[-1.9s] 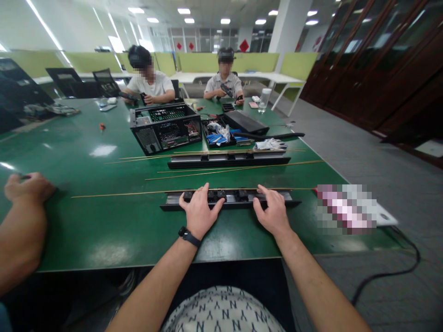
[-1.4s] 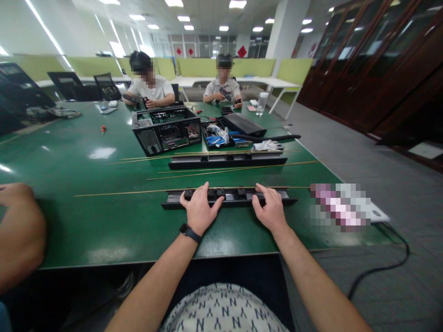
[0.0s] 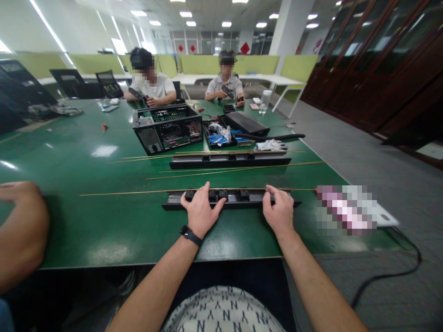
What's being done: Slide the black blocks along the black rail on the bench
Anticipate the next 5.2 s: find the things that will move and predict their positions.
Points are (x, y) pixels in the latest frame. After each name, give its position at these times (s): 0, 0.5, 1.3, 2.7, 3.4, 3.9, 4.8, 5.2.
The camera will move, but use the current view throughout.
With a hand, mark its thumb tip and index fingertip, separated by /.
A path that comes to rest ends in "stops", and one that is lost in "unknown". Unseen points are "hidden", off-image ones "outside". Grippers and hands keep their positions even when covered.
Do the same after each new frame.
black sliding block: (272, 197) (285, 196) (282, 196) (262, 197) (276, 196) (285, 196) (291, 196) (286, 196)
long thin brass rod: (202, 190) (216, 189) (213, 189) (197, 190) (208, 190) (218, 190) (227, 189) (220, 189)
right hand: (268, 194)/(266, 188) (281, 192)/(280, 187) (278, 192)/(275, 189) (257, 197)/(257, 187) (272, 193)/(270, 188) (281, 192)/(281, 186) (287, 193)/(288, 187) (283, 192)/(281, 187)

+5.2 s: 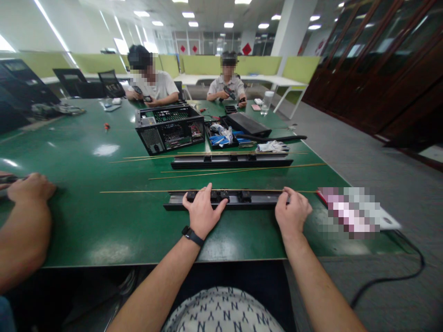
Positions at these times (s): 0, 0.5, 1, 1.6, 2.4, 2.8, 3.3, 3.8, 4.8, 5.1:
black sliding block: (288, 198) (278, 199) (268, 199) (262, 198) (265, 198) (269, 199) (283, 197) (292, 197) (285, 198) (278, 199)
long thin brass rod: (221, 190) (210, 191) (203, 191) (199, 191) (201, 191) (204, 191) (216, 190) (228, 190) (218, 190) (212, 190)
right hand: (285, 194)/(283, 189) (273, 195)/(272, 189) (263, 198)/(264, 188) (256, 201)/(259, 188) (259, 199)/(260, 188) (264, 196)/(264, 188) (279, 194)/(278, 188) (288, 193)/(291, 187) (281, 194)/(278, 190) (272, 195)/(272, 189)

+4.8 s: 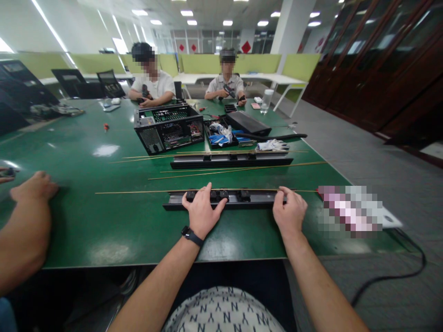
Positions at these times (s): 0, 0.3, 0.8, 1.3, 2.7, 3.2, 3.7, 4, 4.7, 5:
black sliding block: (285, 197) (278, 198) (271, 199) (269, 198) (291, 197) (294, 196) (294, 198) (290, 198) (271, 199) (267, 198)
long thin brass rod: (217, 190) (212, 190) (205, 190) (202, 190) (222, 190) (228, 190) (225, 190) (221, 190) (205, 191) (201, 190)
right hand: (280, 193)/(278, 189) (272, 194)/(272, 188) (265, 196)/(266, 189) (264, 196)/(264, 189) (287, 193)/(286, 188) (291, 193)/(292, 187) (290, 193)/(289, 189) (286, 192)/(284, 189) (265, 196)/(266, 189) (261, 198)/(263, 188)

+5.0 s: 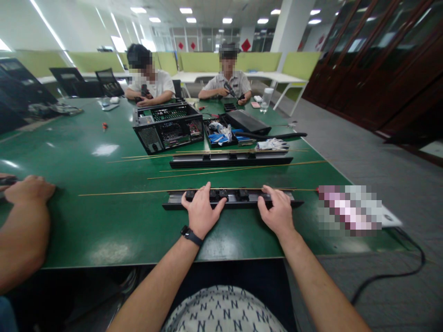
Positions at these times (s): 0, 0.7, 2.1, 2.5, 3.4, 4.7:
black sliding block: (267, 197) (277, 197) (292, 197) (288, 197) (268, 198) (278, 197)
long thin brass rod: (201, 190) (208, 189) (224, 189) (218, 189) (202, 190) (209, 189)
right hand: (261, 197)/(262, 188) (272, 193)/(270, 188) (289, 192)/(287, 188) (284, 192)/(281, 189) (263, 196)/(264, 188) (274, 193)/(271, 188)

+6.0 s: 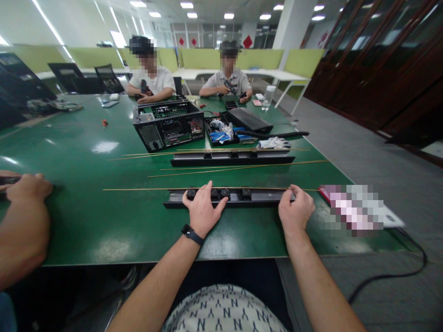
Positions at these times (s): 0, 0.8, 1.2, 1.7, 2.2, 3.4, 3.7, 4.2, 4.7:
black sliding block: (292, 196) (289, 197) (284, 196) (278, 197) (269, 197) (290, 196) (292, 196) (295, 196) (287, 196)
long thin brass rod: (224, 188) (220, 188) (216, 187) (210, 188) (202, 188) (220, 188) (223, 188) (228, 188) (218, 188)
right hand: (289, 192)/(289, 186) (285, 191)/(283, 188) (278, 192)/(278, 187) (272, 193)/(272, 187) (263, 196)/(264, 187) (286, 192)/(284, 187) (289, 192)/(288, 187) (293, 192)/(292, 187) (283, 191)/(281, 187)

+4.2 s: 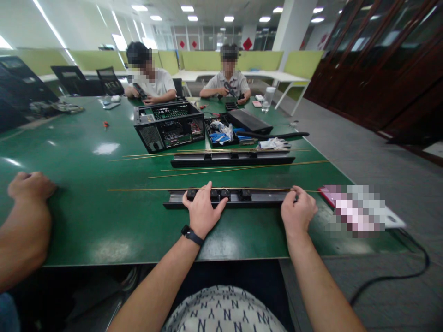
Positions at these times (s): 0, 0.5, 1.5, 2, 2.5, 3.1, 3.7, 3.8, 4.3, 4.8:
black sliding block: (296, 196) (287, 197) (267, 198) (269, 197) (273, 198) (293, 196) (298, 196) (299, 196) (298, 197) (293, 197)
long thin brass rod: (228, 188) (218, 188) (200, 189) (202, 189) (204, 189) (223, 189) (232, 188) (232, 188) (231, 189) (225, 189)
right hand: (293, 193)/(292, 187) (283, 192)/(281, 188) (262, 197)/(263, 187) (264, 196)/(264, 187) (268, 194)/(266, 188) (289, 192)/(287, 187) (295, 192)/(297, 186) (294, 192)/(298, 185) (294, 193)/(294, 187) (290, 192)/(288, 188)

